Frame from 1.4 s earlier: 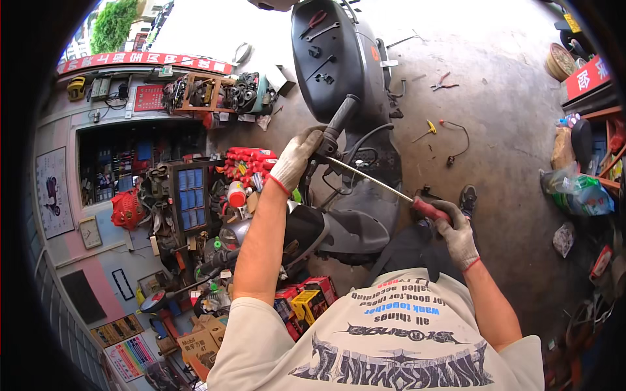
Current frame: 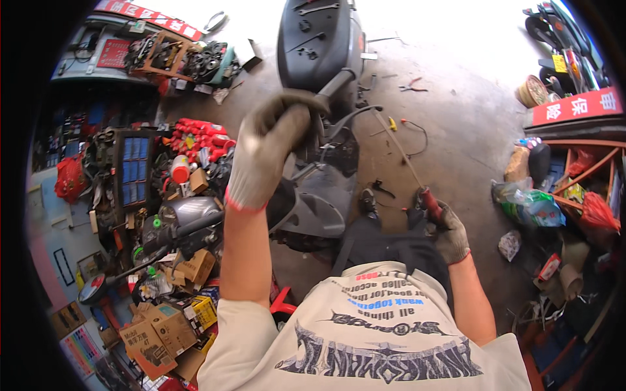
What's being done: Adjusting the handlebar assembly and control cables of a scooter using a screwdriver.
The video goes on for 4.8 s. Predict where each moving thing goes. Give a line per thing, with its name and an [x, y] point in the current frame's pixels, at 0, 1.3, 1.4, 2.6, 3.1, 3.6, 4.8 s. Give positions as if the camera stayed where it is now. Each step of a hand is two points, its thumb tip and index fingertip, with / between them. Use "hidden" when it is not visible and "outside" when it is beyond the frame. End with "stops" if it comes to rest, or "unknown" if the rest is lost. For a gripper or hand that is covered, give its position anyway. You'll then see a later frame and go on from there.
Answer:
long red-handled screwdriver: [414, 176] [469, 146] [478, 150] [464, 151] [424, 145] [406, 151] [410, 145]
left hand: [308, 113]/[321, 116] [381, 151]/[379, 150] [381, 148]/[379, 146] [406, 132]/[406, 135] [363, 141]/[367, 134] [333, 137]/[343, 133] [319, 119]/[328, 124]
right hand: [449, 205]/[434, 202] [479, 163]/[469, 160] [485, 170]/[475, 166] [467, 177]/[459, 168] [442, 179]/[440, 161] [429, 183]/[428, 169] [428, 191]/[439, 170]

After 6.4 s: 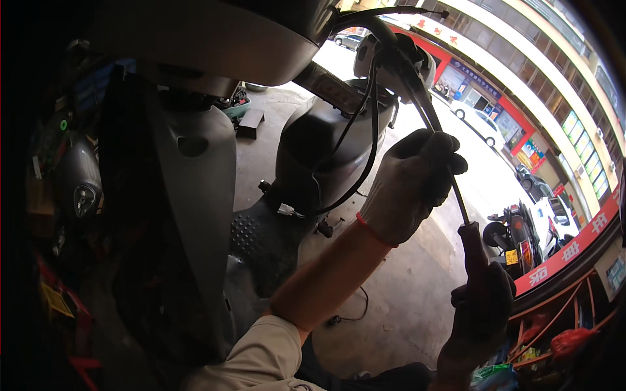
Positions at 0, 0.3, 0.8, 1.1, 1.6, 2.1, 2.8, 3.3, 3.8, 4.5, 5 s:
long red-handled screwdriver: [462, 207] [456, 205] [460, 202] [458, 203] [456, 204] [463, 205] [456, 201] [457, 200] [462, 199] [460, 197] [453, 198]
left hand: [436, 133]/[454, 141] [432, 130]/[449, 140] [430, 127]/[445, 135] [429, 129]/[444, 137] [428, 127]/[445, 135] [433, 131]/[445, 142] [430, 125]/[446, 135] [433, 125]/[446, 140] [435, 125]/[446, 136] [440, 131]/[448, 136] [434, 131]/[442, 134]
right hand: [481, 295]/[494, 251] [485, 305]/[494, 250] [513, 295]/[479, 254] [502, 295]/[483, 250] [482, 304]/[485, 259] [494, 299]/[486, 255] [504, 290]/[474, 253] [477, 308]/[502, 254] [496, 280]/[485, 233] [501, 295]/[492, 240] [489, 280]/[496, 234]

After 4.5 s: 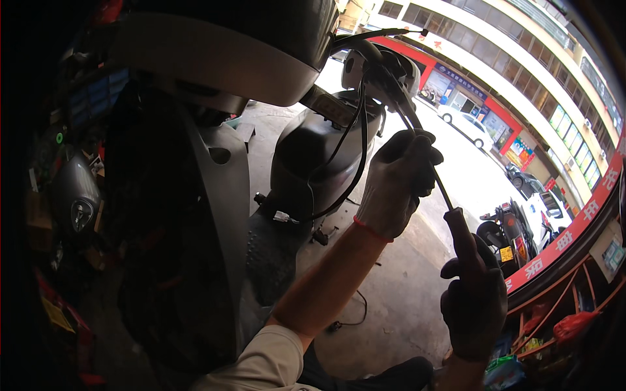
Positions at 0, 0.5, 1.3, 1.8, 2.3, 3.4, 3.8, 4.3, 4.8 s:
left hand: [423, 137]/[431, 141] [417, 137]/[426, 139] [389, 85]/[378, 58] [392, 88]/[386, 68] [402, 83]/[391, 61] [369, 56]/[388, 54] [381, 61]/[387, 53] [387, 67]/[389, 58] [390, 67]/[390, 58]
right hand: [490, 276]/[477, 229] [478, 265]/[482, 225] [449, 270]/[475, 220] [488, 250]/[456, 221] [503, 249]/[453, 220] [454, 267]/[467, 217] [491, 251]/[461, 221] [471, 253]/[464, 216] [468, 248]/[460, 216]

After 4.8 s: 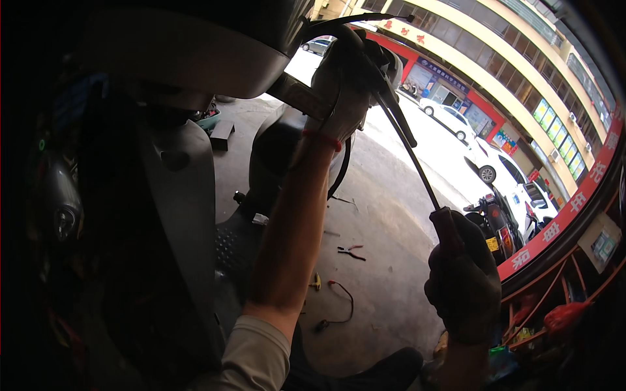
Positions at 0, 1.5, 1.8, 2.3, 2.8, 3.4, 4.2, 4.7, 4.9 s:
long red-handled screwdriver: [431, 195] [423, 196] [421, 197] [426, 197] [419, 198] [364, 218] [342, 261] [322, 276] [325, 274]
scooter handlebar with switch housing and brake lever: [358, 54] [357, 59] [353, 60] [358, 60] [355, 61] [321, 82] [382, 40] [317, 116] [313, 124]
left hand: [370, 60]/[370, 51] [374, 68]/[366, 54] [344, 55]/[364, 54] [374, 63]/[371, 51] [372, 82]/[363, 58] [293, 89]/[297, 75] [338, 19]/[336, 18] [302, 93]/[283, 115] [293, 101]/[275, 125]
right hand: [456, 250]/[446, 216] [437, 267]/[438, 221] [436, 268]/[435, 220] [434, 271]/[440, 219] [423, 271]/[437, 217] [397, 305]/[409, 234] [369, 292]/[352, 310] [357, 295]/[342, 320] [363, 294]/[346, 323]

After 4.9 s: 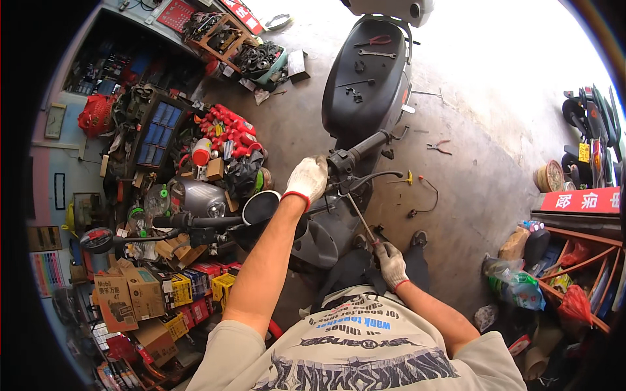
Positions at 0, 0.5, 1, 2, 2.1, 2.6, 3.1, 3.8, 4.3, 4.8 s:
long red-handled screwdriver: [367, 229] [364, 229] [361, 228] [360, 228] [360, 228] [362, 227] [395, 241] [375, 227] stops
right hand: [378, 243]/[377, 250] [377, 243]/[376, 247] [374, 244]/[374, 247] [373, 244]/[368, 249] [373, 244]/[368, 248] [375, 243]/[369, 248] [408, 257]/[406, 266] [392, 248]/[392, 255] [395, 249]/[394, 256] [383, 254]/[388, 248]

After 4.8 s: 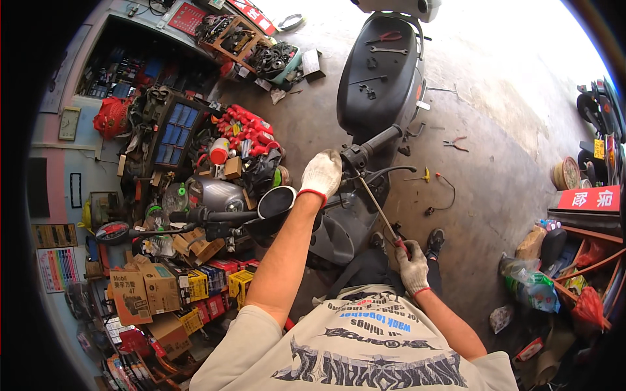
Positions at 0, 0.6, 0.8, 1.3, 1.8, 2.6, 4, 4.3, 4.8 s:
long red-handled screwdriver: [389, 226] [381, 228] [387, 226] [384, 226] [385, 225] [381, 228] [378, 232] stops
left hand: [333, 152]/[333, 160] [334, 155]/[331, 160] [333, 154]/[331, 159] [331, 158]/[330, 160] [356, 161]/[341, 138] [365, 167]/[338, 154] stops
right hand: [398, 250]/[403, 245] [395, 251]/[388, 259] [398, 250]/[397, 249] [397, 250]/[398, 246] [404, 246]/[396, 252] [401, 245]/[395, 248] [395, 249]/[386, 256] [389, 251]/[389, 247] [391, 255]/[385, 258]

